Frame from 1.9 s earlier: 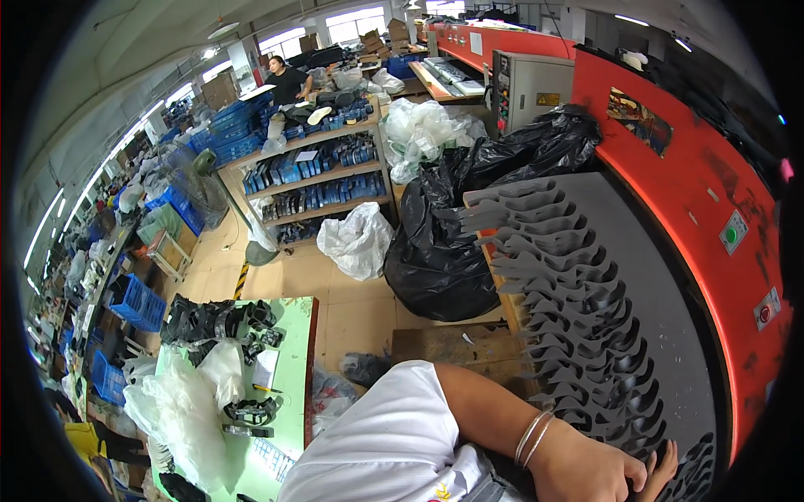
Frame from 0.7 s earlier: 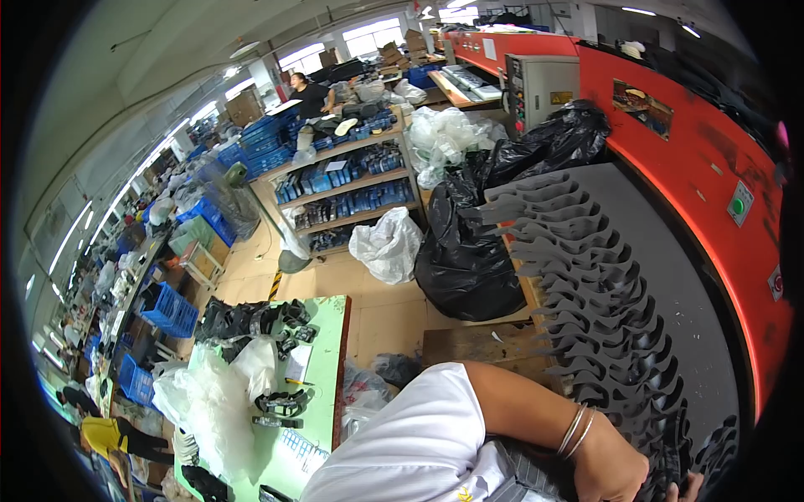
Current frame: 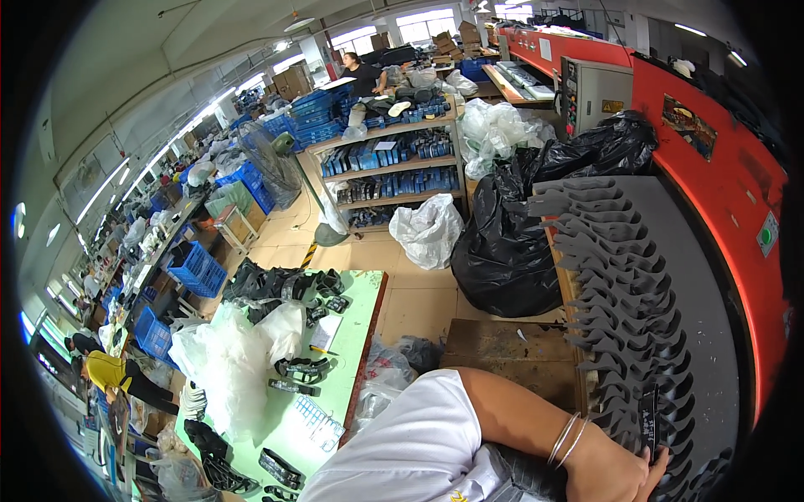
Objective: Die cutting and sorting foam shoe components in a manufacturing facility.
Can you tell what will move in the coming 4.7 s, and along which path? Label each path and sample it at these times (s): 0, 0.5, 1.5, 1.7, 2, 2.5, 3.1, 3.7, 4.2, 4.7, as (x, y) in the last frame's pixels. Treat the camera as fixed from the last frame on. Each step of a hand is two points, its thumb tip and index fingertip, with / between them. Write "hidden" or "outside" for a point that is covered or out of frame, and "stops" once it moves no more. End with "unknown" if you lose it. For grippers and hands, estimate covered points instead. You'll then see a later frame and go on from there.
curved metal cutting die: (649, 422) (636, 409) (722, 390) (721, 392) (722, 394) (713, 402) stops
dark gray foam sheet with cutouts: (647, 364) (647, 364) (647, 364) (647, 364) (647, 364) (687, 397) (695, 390) (661, 395) stops
cream sliding cutting board: (568, 299) (568, 299) (568, 299) (568, 299) (568, 299) (599, 460) (648, 426) (611, 424) (609, 418) (612, 426)
left hand: outside outside (713, 388)/(722, 381) (702, 392)/(721, 379) (701, 394)/(722, 382) (713, 370)/(725, 361) (701, 271)/(693, 274) (591, 390)/(620, 362) (591, 389)/(610, 363) (598, 386)/(611, 362)
right hand: (643, 450)/(653, 451) (647, 426)/(648, 423) (713, 402)/(721, 406) (699, 409)/(717, 407) (702, 410)/(717, 407) (702, 417)/(720, 416) (731, 419)/(728, 429) (593, 441)/(617, 437) (597, 443)/(618, 436) (602, 450)/(620, 445)

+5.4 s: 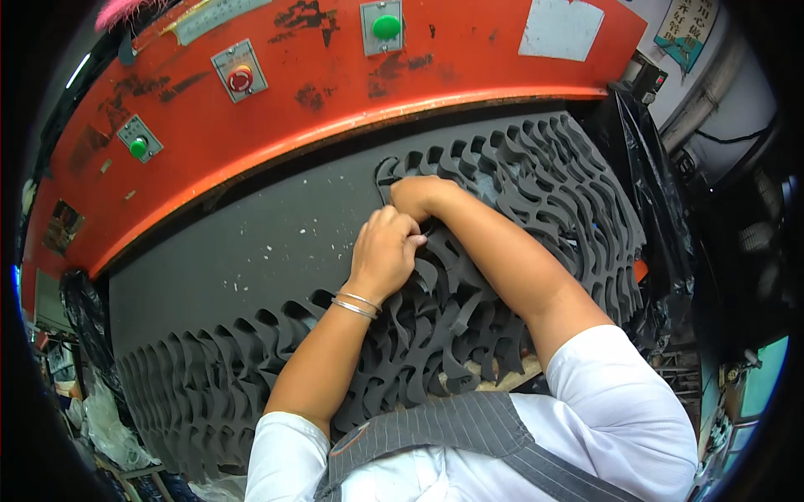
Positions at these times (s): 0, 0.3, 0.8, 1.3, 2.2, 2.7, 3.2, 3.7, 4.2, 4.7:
curved metal cutting die: (392, 188) (469, 164) (358, 199) (360, 202) hidden hidden hidden hidden (368, 226) (400, 191)
dark gray foam sheet with cutouts: (371, 282) (371, 282) (371, 282) (371, 282) (371, 282) (338, 301) (338, 292) (343, 295) (350, 295) (350, 295)
cream sliding cutting board: (446, 383) (446, 383) (446, 383) (446, 383) (446, 383) (367, 433) (374, 432) (387, 439) (398, 438) (398, 438)
left hand: (422, 241)/(411, 236) (417, 253)/(401, 231) (344, 244)/(338, 208) (343, 253)/(343, 219) (215, 375)/(221, 385) (351, 459)/(329, 446) (347, 454)/(327, 451) (346, 458)/(327, 445) (381, 286)/(374, 276) (395, 268)/(372, 244)
right hand: (409, 231)/(407, 215) (452, 169)/(442, 172) (368, 250)/(359, 209) (380, 269)/(373, 226) (466, 256)/(466, 247) (411, 442)/(411, 417) (416, 429)/(419, 414) (421, 432)/(424, 410) (371, 245)/(364, 227) (403, 195)/(400, 199)

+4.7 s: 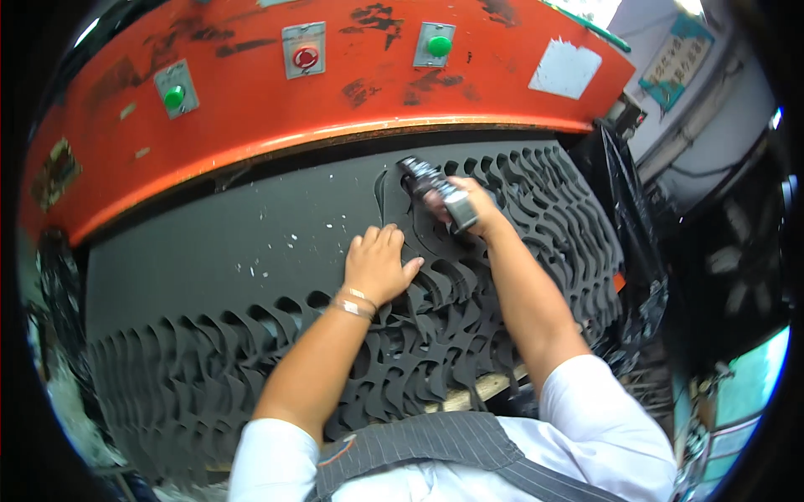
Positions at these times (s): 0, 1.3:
curved metal cutting die: (437, 193) (393, 227)
left hand: (425, 263)/(403, 240) (273, 216)/(272, 205)
right hand: (439, 198)/(434, 201) (419, 232)/(437, 182)

